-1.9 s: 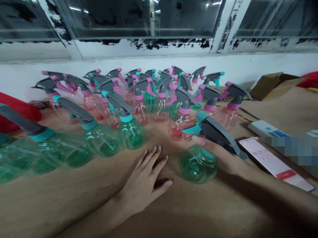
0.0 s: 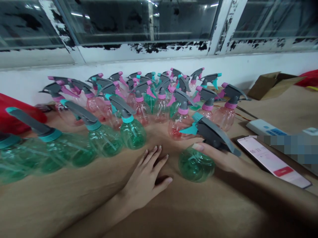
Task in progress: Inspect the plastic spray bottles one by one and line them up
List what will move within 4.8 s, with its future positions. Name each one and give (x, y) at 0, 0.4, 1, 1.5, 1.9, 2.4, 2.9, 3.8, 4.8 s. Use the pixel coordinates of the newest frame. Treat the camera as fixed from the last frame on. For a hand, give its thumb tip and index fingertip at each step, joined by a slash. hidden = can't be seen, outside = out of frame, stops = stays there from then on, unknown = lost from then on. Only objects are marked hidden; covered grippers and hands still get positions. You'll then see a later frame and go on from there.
green spray bottle with teal collar: (200, 154) (192, 152) (183, 149) (158, 128) (156, 122) stops
pink spray bottle with grey head: (180, 119) (180, 119) (180, 119) (180, 119) (180, 119) (180, 119) (182, 117) (217, 162) (205, 139)
left hand: (171, 180)/(168, 157) (171, 179)/(167, 157) (164, 193)/(164, 171) (159, 198)/(160, 175) (159, 198)/(161, 175) (157, 196)/(160, 173) (169, 180)/(173, 166) (213, 181)/(200, 149) (179, 176)/(176, 150)

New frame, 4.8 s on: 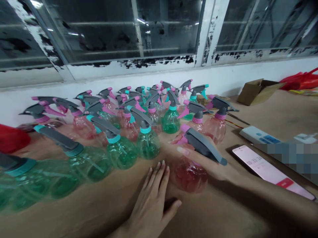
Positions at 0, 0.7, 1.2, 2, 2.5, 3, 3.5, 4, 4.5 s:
pink spray bottle with grey head: (194, 167) (193, 165) (193, 165) (194, 163) (195, 162) (194, 161) (194, 160) (196, 160) (198, 159)

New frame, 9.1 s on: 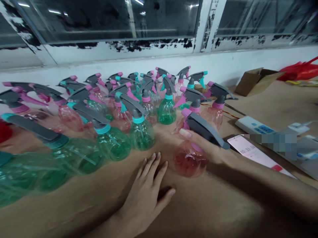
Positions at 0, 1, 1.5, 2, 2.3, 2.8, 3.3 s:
pink spray bottle with grey head: (193, 151) (196, 155) (192, 151) (176, 133) (168, 123) (167, 120) (167, 120)
left hand: (172, 188)/(168, 164) (171, 187)/(167, 165) (171, 187)/(167, 165) (168, 183)/(165, 165) (166, 182)/(165, 165) (165, 182)/(164, 161) (163, 180)/(165, 161)
right hand: (183, 135)/(180, 137) (180, 153)/(187, 146) (191, 169)/(195, 140) unknown

